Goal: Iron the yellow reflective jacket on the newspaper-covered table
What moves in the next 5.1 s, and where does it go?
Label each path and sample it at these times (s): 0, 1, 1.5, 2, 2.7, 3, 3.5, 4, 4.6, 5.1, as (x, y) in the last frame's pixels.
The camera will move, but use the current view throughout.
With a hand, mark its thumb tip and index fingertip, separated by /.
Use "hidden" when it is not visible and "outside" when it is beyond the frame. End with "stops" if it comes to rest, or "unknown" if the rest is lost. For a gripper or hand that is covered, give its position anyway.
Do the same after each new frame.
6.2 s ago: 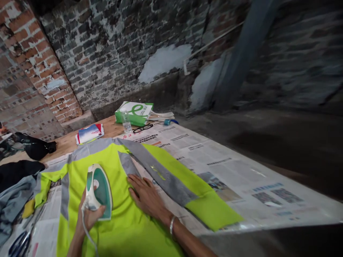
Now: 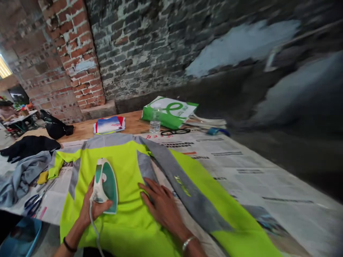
white and teal iron: (105, 186) (111, 185) (102, 182) (95, 180) (95, 180) (98, 166) (99, 170) (97, 162) (97, 162) (99, 165)
right hand: (143, 192)/(137, 185) (143, 191)/(137, 184) (144, 190)/(139, 183) (144, 191)/(139, 184) (143, 190)/(137, 183) (145, 196)/(139, 187) (134, 179)/(130, 169) (122, 151)/(125, 144) (117, 147)/(118, 143) (101, 158)/(102, 146)

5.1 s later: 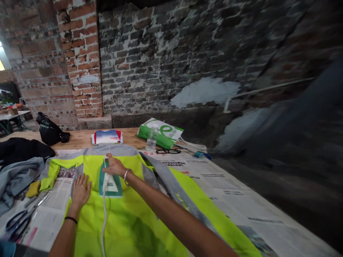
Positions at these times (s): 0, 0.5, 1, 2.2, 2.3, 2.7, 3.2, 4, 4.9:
white and teal iron: (110, 178) (111, 183) (112, 165) (115, 174) (114, 179) (115, 194) (113, 169) (120, 184) (119, 192)
left hand: (88, 183)/(87, 177) (88, 183)/(88, 177) (88, 184)/(88, 177) (87, 182)/(88, 178) (87, 181)/(87, 178) (85, 180)/(85, 175) (53, 168)/(55, 163) (95, 232)/(86, 211) (89, 224)/(83, 207)
right hand: (104, 171)/(104, 157) (107, 175)/(109, 169) (106, 161)/(108, 157) (112, 167)/(114, 164) (113, 171)/(115, 168) (114, 184)/(114, 178) (111, 162)/(113, 161) (117, 173)/(117, 171) (116, 184)/(115, 178)

